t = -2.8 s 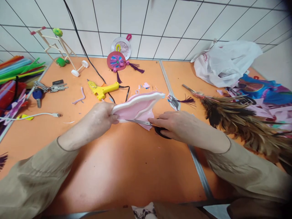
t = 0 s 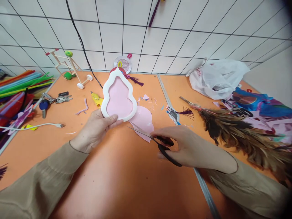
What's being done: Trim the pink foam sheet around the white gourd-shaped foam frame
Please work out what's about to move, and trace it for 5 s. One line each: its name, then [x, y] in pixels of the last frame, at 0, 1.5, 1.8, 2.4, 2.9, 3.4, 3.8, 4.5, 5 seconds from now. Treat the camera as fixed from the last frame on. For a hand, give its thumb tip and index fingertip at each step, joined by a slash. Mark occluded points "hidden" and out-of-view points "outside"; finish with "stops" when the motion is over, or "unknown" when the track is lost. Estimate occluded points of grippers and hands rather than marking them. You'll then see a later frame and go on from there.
white gourd-shaped foam frame with pink backing: [119, 99] [137, 109] [142, 114] [147, 121] [143, 116] [145, 119] [137, 113] stops
left hand: [123, 114]/[122, 108] [123, 121]/[124, 124] [122, 121]/[128, 123] [122, 123]/[130, 121] [122, 122]/[128, 123] [125, 123]/[129, 127] [124, 123]/[125, 128] [125, 123]/[125, 128] [122, 122]/[123, 127]
right hand: [159, 147]/[155, 145] [162, 142]/[155, 137] [163, 143]/[155, 137] [161, 143]/[154, 135] [162, 143]/[154, 136] [162, 144]/[154, 137] [160, 138]/[153, 133] [158, 142]/[152, 136] [159, 143]/[151, 137]

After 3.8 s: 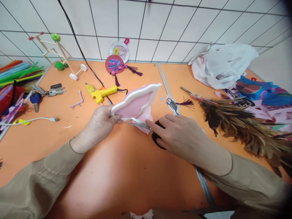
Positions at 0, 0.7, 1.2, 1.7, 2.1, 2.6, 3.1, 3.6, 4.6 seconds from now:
white gourd-shaped foam frame with pink backing: [135, 105] [134, 105] [133, 104] [135, 105] [135, 105] [135, 105] [135, 105] [137, 107] [127, 96]
black-handled scissors: [148, 127] [147, 128] [148, 130] [148, 129] [150, 129] [150, 129] [151, 128] [151, 128] [151, 140]
left hand: [121, 115]/[122, 121] [122, 116]/[122, 121] [119, 114]/[120, 119] [121, 116]/[123, 119] [120, 117]/[122, 121] [121, 117]/[123, 120] [121, 117]/[124, 120] [121, 118]/[125, 121] [123, 112]/[123, 109]
right hand: [158, 130]/[151, 125] [157, 134]/[150, 128] [157, 135]/[150, 129] [161, 136]/[152, 131] [162, 135]/[152, 132] [164, 135]/[152, 135] unknown

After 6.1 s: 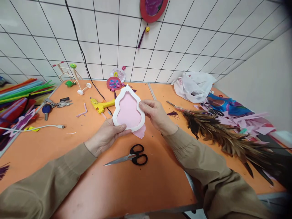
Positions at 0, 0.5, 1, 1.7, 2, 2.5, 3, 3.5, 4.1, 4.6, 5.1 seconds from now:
white gourd-shaped foam frame with pink backing: [128, 111] [130, 112] [132, 112] [134, 113] [133, 115] [131, 119] [129, 123] [129, 127] [126, 126] [124, 124] [123, 121]
left hand: [129, 124]/[130, 116] [130, 125]/[131, 118] [132, 123]/[134, 123] [129, 116]/[129, 122] [130, 121]/[131, 124] [132, 130]/[135, 132] [132, 137]/[134, 134] [132, 141]/[134, 136] [129, 139]/[131, 136] [127, 138]/[130, 136] [127, 138]/[129, 132]
right hand: [137, 103]/[139, 110] [136, 105]/[143, 113] [138, 105]/[143, 111] [138, 105]/[144, 112] [138, 107]/[143, 113] [136, 112]/[142, 117] [134, 118]/[140, 120] [134, 119]/[135, 122] [137, 115]/[136, 122] [136, 123]/[138, 125] [135, 121]/[135, 122]

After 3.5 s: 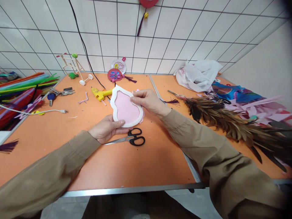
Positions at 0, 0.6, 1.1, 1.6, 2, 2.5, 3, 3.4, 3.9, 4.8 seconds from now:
white gourd-shaped foam frame with pink backing: [125, 108] [122, 106] [121, 105] [119, 101] [115, 99] [114, 98] [115, 98] [115, 101] [116, 101] [117, 104]
left hand: [128, 121]/[131, 118] [125, 119]/[128, 117] [123, 118]/[127, 117] [123, 117]/[125, 113] [125, 120]/[123, 115] [124, 117]/[124, 112] [124, 118]/[124, 110] [123, 118]/[122, 110] [123, 118]/[123, 110] [123, 123]/[125, 109]
right hand: [129, 99]/[131, 103] [132, 92]/[132, 103] [132, 103]/[134, 106] [130, 100]/[131, 102] [129, 100]/[130, 102] stops

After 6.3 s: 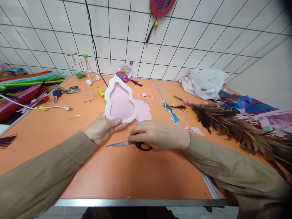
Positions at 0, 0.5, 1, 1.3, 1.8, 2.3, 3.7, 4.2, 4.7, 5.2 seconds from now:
white gourd-shaped foam frame with pink backing: [120, 102] [120, 104] [119, 103] [120, 103] [127, 104] [129, 106] stops
black-handled scissors: [132, 143] [135, 146] [145, 126] [148, 123] [147, 126] [146, 126] hidden hidden [149, 128] [150, 129]
left hand: [127, 119]/[127, 111] [126, 118]/[125, 111] [125, 118]/[125, 110] [126, 117]/[125, 110] [129, 119]/[128, 115] [129, 122]/[129, 121] [129, 121]/[127, 121] stops
right hand: [140, 140]/[132, 142] [153, 142]/[140, 145] [156, 134]/[146, 127] [159, 130]/[157, 128] [157, 132]/[157, 129] [156, 131]/[156, 129] unknown

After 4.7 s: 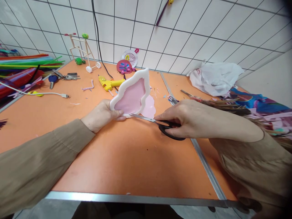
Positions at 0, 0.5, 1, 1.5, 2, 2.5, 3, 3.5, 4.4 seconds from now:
white gourd-shaped foam frame with pink backing: [131, 96] [132, 96] [132, 96] [133, 97] [134, 97] [134, 97] [134, 97] [138, 101] [115, 79]
black-handled scissors: [154, 121] [154, 122] [158, 122] [157, 123] [156, 123] [158, 123] [155, 124] [153, 125] [137, 139]
left hand: [132, 115]/[131, 110] [133, 114]/[131, 110] [132, 114]/[130, 111] [131, 114]/[131, 112] [129, 114]/[130, 112] [131, 115]/[129, 111] [129, 112]/[128, 113] [129, 114]/[128, 117] [119, 95]/[115, 92]
right hand: [170, 126]/[180, 127] [171, 126]/[171, 130] [174, 126]/[176, 131] [171, 128]/[178, 132] [172, 128]/[177, 131] [171, 131]/[181, 133] [166, 132]/[180, 135] [163, 133]/[174, 136] [150, 143]/[149, 136]

